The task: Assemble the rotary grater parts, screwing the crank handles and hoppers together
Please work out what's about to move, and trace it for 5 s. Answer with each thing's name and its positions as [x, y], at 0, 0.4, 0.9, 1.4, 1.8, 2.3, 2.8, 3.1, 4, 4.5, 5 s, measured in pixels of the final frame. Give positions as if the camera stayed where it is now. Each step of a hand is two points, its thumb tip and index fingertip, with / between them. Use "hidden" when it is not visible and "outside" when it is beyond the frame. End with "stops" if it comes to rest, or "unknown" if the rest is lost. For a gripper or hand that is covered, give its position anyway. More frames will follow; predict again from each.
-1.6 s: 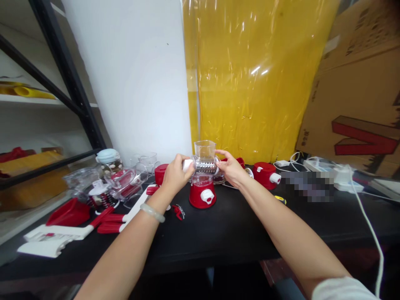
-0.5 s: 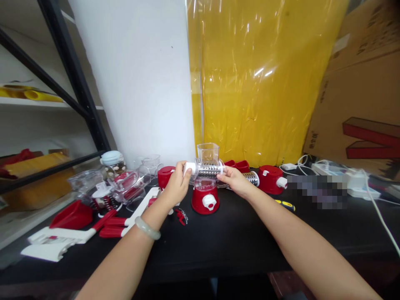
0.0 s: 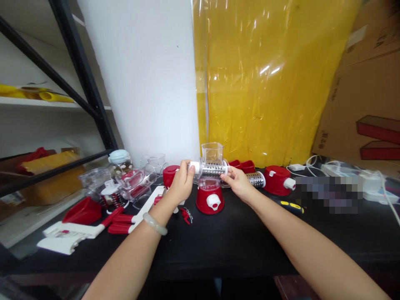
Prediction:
white crank handle with red grip: [194, 168] [194, 168] [193, 168] [193, 169] [193, 169] [192, 169] [171, 171] [188, 176] [192, 192] stops
metal grater drum: [214, 169] [215, 169] [214, 167] [214, 168] [214, 169] [212, 169] [232, 164] [232, 164] [236, 168] [251, 169] [278, 157]
left hand: [194, 167]/[194, 166] [195, 169]/[195, 166] [195, 167]/[195, 167] [194, 166]/[194, 168] [194, 168]/[194, 166] [188, 167]/[187, 166] [174, 147]/[178, 155] [192, 156]/[194, 157] [206, 189]/[205, 182] [204, 192]/[205, 184] [202, 190]/[204, 179]
right hand: [218, 176]/[218, 171] [219, 176]/[218, 172] [219, 176]/[218, 172] [218, 177]/[219, 172] [218, 177]/[219, 172] [220, 175]/[221, 171] [234, 170]/[235, 164] [231, 171]/[233, 164] [248, 165]/[243, 168] [261, 164]/[258, 169] [282, 142]/[279, 145]

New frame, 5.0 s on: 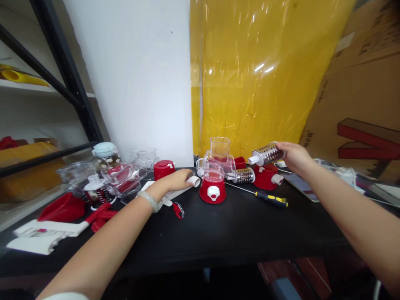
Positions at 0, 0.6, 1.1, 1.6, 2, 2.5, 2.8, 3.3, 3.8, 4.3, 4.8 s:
white crank handle with red grip: [184, 188] [189, 181] [180, 188] stops
metal grater drum: [267, 155] [259, 159] [253, 162] [251, 162] hidden hidden hidden hidden hidden hidden hidden
clear plastic hopper: [218, 159] [218, 159] [218, 159] [218, 159] [218, 159] [216, 161] [212, 167] [210, 167] [211, 167] [212, 165] [217, 166]
red grater base with white knob: [213, 191] [213, 191] [213, 191] [212, 191] [212, 191] [212, 196] [210, 203] stops
left hand: [193, 185]/[196, 175] [198, 189]/[197, 170] [203, 194]/[202, 172] [206, 196]/[203, 171] [210, 199]/[207, 171] [207, 196]/[205, 182] [205, 197]/[207, 171] [209, 198]/[211, 167] [209, 200]/[207, 163] [209, 199]/[199, 161] [210, 198]/[196, 163]

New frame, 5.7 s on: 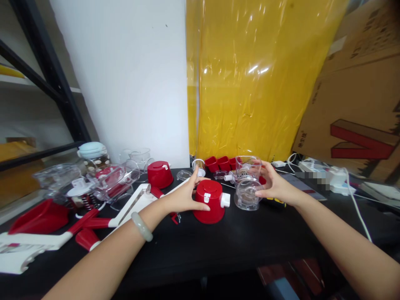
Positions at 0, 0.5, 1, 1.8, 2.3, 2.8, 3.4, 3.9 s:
clear plastic hopper: [248, 183] [243, 187] [216, 187] [210, 180] stops
red grater base with white knob: [209, 202] [198, 176] [184, 167] [179, 162] [181, 165] [177, 168] [178, 168] [183, 175]
left hand: [208, 209]/[196, 162] [195, 180]/[178, 148] [186, 166]/[168, 148] [187, 170]/[171, 146] [187, 167]/[169, 150] [164, 152]/[172, 157] [166, 152]/[176, 155] [170, 165]/[181, 156]
right hand: [254, 193]/[253, 163] [250, 197]/[248, 166] [220, 199]/[222, 169] [213, 189]/[216, 165] [215, 194]/[218, 167] [215, 194]/[218, 168] [215, 192]/[218, 168] [222, 180]/[225, 157]

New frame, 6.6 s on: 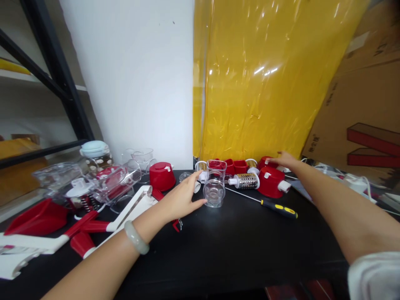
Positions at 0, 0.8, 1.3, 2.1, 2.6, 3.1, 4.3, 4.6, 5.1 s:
clear plastic hopper: [214, 185] [218, 186] [216, 176] [213, 176] [212, 182] [205, 187] [173, 164] [173, 163] [202, 197]
black and yellow screwdriver: [262, 203] [262, 203] [262, 203] [262, 203] [262, 203] [262, 203] [267, 186] [255, 158] [251, 165]
left hand: [207, 201]/[203, 172] [206, 208]/[202, 170] [205, 209]/[201, 163] [204, 191]/[196, 163] [206, 198]/[217, 183] [200, 196]/[207, 164] [162, 170]/[166, 153] [161, 171]/[171, 150] [187, 208]/[201, 192]

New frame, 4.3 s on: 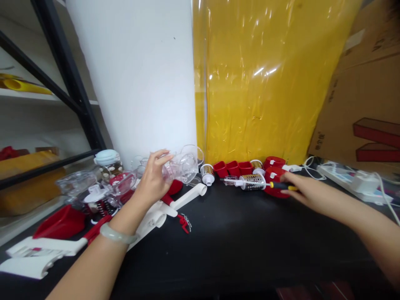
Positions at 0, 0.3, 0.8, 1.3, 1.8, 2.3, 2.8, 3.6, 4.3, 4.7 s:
clear plastic hopper: [180, 167] [180, 166] [209, 197] [206, 195] [193, 179] [195, 187] [197, 189] stops
black and yellow screwdriver: [273, 185] [258, 157] [255, 164] [250, 172] [260, 172] [249, 180] [251, 180] [255, 180] stops
left hand: [170, 174]/[173, 157] [169, 174]/[178, 154] [195, 209]/[207, 192] [191, 197]/[205, 191] [191, 191]/[186, 169] [188, 195]/[196, 177] [188, 197]/[198, 179] [191, 197]/[198, 180] stops
right hand: [283, 190]/[281, 186] [265, 164]/[262, 157] [248, 174]/[253, 174] [246, 180]/[250, 177] [258, 177]/[259, 172] [252, 182]/[251, 176] [254, 183]/[254, 176] [259, 182]/[257, 174] [266, 179]/[258, 178] [258, 183]/[259, 173]

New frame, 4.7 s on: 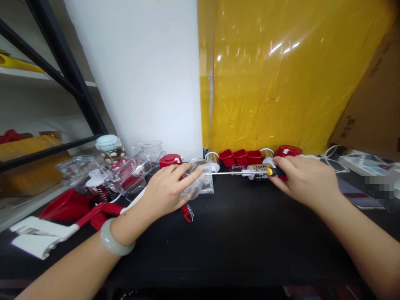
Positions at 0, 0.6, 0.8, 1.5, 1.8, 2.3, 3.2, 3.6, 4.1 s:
clear plastic hopper: [199, 179] [198, 178] [197, 178] [195, 177] stops
black and yellow screwdriver: [267, 172] [263, 170] [262, 168] [260, 169] [257, 164] [259, 167] [257, 169] [255, 166] [259, 168]
left hand: [192, 189]/[201, 170] [191, 187]/[199, 168] [189, 186]/[197, 167] [188, 185]/[195, 166] [185, 182]/[194, 164] stops
right hand: [270, 173]/[272, 163] [275, 170]/[275, 163] [270, 173]/[276, 166] [273, 171]/[273, 161] [276, 169]/[270, 155] [275, 168]/[277, 149] [270, 173]/[268, 160] stops

